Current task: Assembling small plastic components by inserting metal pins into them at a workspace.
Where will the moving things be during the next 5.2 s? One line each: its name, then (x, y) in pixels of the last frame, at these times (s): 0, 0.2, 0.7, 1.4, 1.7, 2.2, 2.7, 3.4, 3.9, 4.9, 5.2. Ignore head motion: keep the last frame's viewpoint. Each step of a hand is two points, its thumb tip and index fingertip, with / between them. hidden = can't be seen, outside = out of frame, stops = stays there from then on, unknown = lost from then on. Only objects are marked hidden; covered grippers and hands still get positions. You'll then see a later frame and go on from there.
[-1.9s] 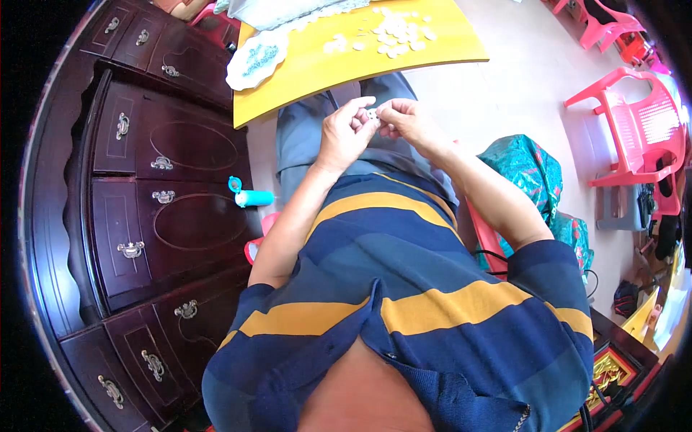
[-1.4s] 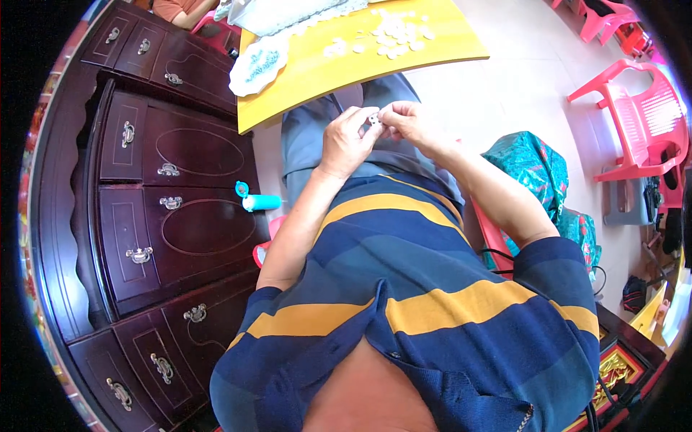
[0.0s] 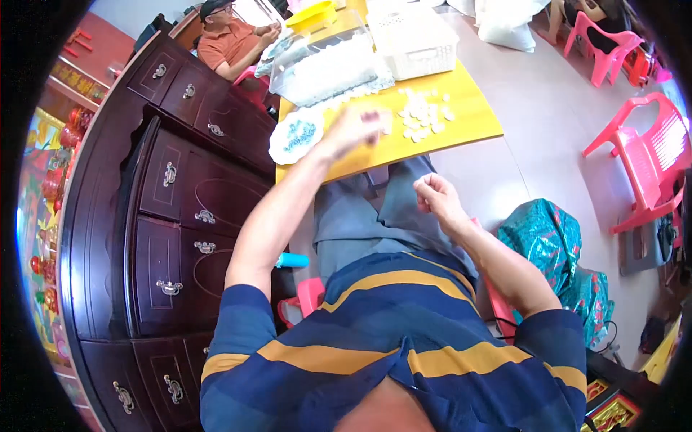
small white plastic part: hidden hidden hidden (400, 162) (418, 174) (415, 183) (411, 189) (409, 190) (406, 205) (407, 193) (404, 195)
left hand: (386, 127)/(390, 126) (378, 96)/(375, 86) (374, 140)/(374, 127) (399, 168)/(398, 167) (416, 178)/(416, 175) (388, 123)/(387, 123) (391, 115)/(389, 115) (396, 173)/(393, 173) (398, 202)/(394, 198) (391, 193)/(392, 194) (392, 195)/(394, 194)
right hand: (416, 182)/(417, 190) (415, 183)/(416, 189) (410, 187)/(413, 192) (416, 179)/(413, 184) (423, 172)/(417, 178) (418, 180)/(417, 182) (414, 181)/(414, 184) (410, 184)/(409, 187) (405, 199)/(405, 203) (408, 191)/(406, 188) (406, 195)/(406, 188)

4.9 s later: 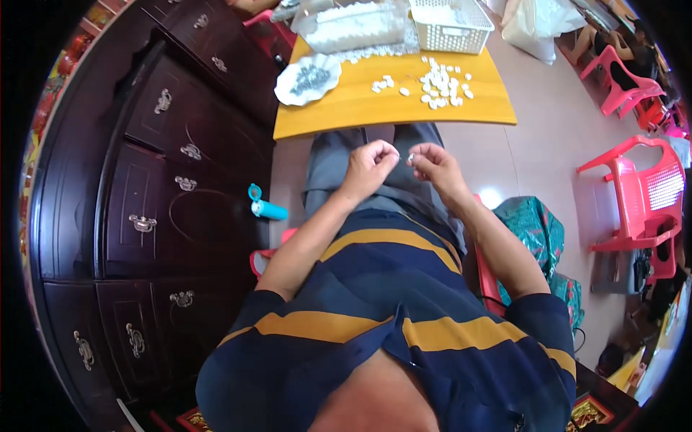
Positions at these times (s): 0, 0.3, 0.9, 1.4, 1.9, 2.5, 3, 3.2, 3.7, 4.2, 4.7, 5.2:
small white plastic part: (411, 160) (409, 161) (408, 163) (410, 165) (416, 154) (416, 154) (417, 154) (413, 155) (411, 161) (416, 156) (434, 154) (433, 151)
round white plastic disc: (404, 92) (404, 92) (404, 92) (404, 92) (404, 92) (401, 97) (398, 138) (395, 146) (401, 150) (403, 150) hidden hidden
left hand: (395, 157)/(395, 158) (397, 158)/(398, 159) (401, 158)/(402, 159) (405, 161)/(406, 161) (397, 133)/(396, 124) (403, 97)/(401, 96) (398, 126)/(400, 133) (396, 137)/(400, 138) (399, 144)/(405, 143) (402, 146)/(406, 142) (446, 182)/(446, 178) (438, 184)/(437, 181)
right hand: (413, 158)/(411, 155) (411, 161)/(411, 155) (410, 164)/(413, 156) (410, 166)/(417, 160) (418, 153)/(423, 150) (419, 154)/(419, 149) (421, 153)/(420, 148) (418, 156)/(417, 151) (413, 161)/(413, 156) (419, 157)/(418, 152) (438, 151)/(435, 151) (435, 150)/(431, 150)

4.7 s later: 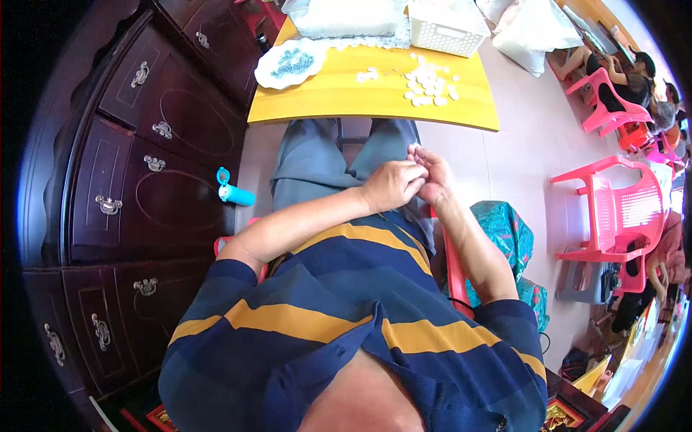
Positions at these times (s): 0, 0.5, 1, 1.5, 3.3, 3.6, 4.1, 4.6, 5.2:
left hand: (422, 178)/(424, 174) (415, 180)/(414, 176) (416, 187)/(414, 181) (384, 151)/(387, 145) (380, 157)/(384, 152) (380, 159)/(384, 153) (384, 167)/(386, 147) (384, 165)/(385, 153) (391, 155)/(391, 149)
right hand: (417, 147)/(414, 147) (414, 146)/(410, 145) (411, 147)/(408, 147) (397, 154)/(395, 154) (387, 161)/(385, 158) (386, 161)/(384, 159) (388, 157)/(384, 160) (390, 155)/(384, 160) (394, 150)/(388, 155)

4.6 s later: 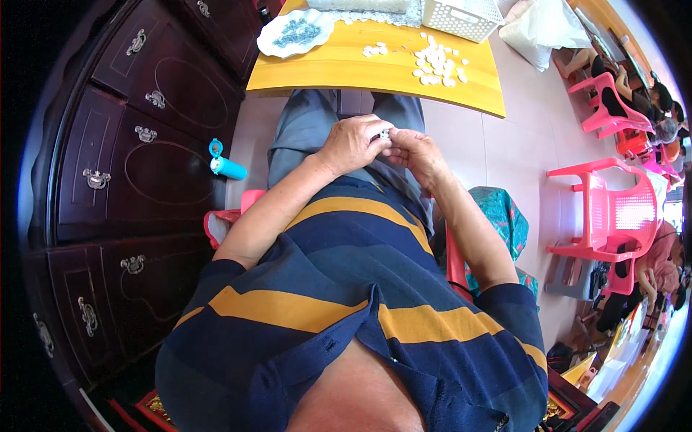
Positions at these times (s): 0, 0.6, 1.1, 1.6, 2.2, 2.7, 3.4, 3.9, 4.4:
left hand: (388, 142)/(389, 129) (396, 131)/(397, 126) (386, 117)/(385, 120) (406, 35)/(412, 28) (389, 55)/(405, 43) (405, 49)/(426, 41) (403, 50)/(422, 40) (394, 53)/(403, 46) (389, 72)/(399, 60)

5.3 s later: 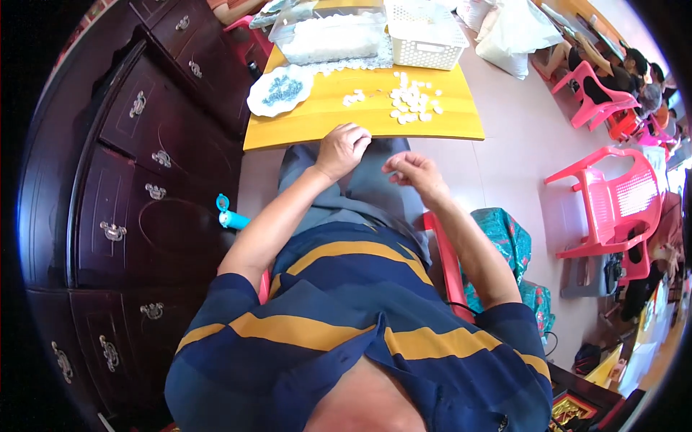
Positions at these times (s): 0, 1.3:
left hand: (367, 140)/(366, 139) (356, 164)/(358, 164)
right hand: (393, 160)/(388, 166) (418, 105)/(424, 109)

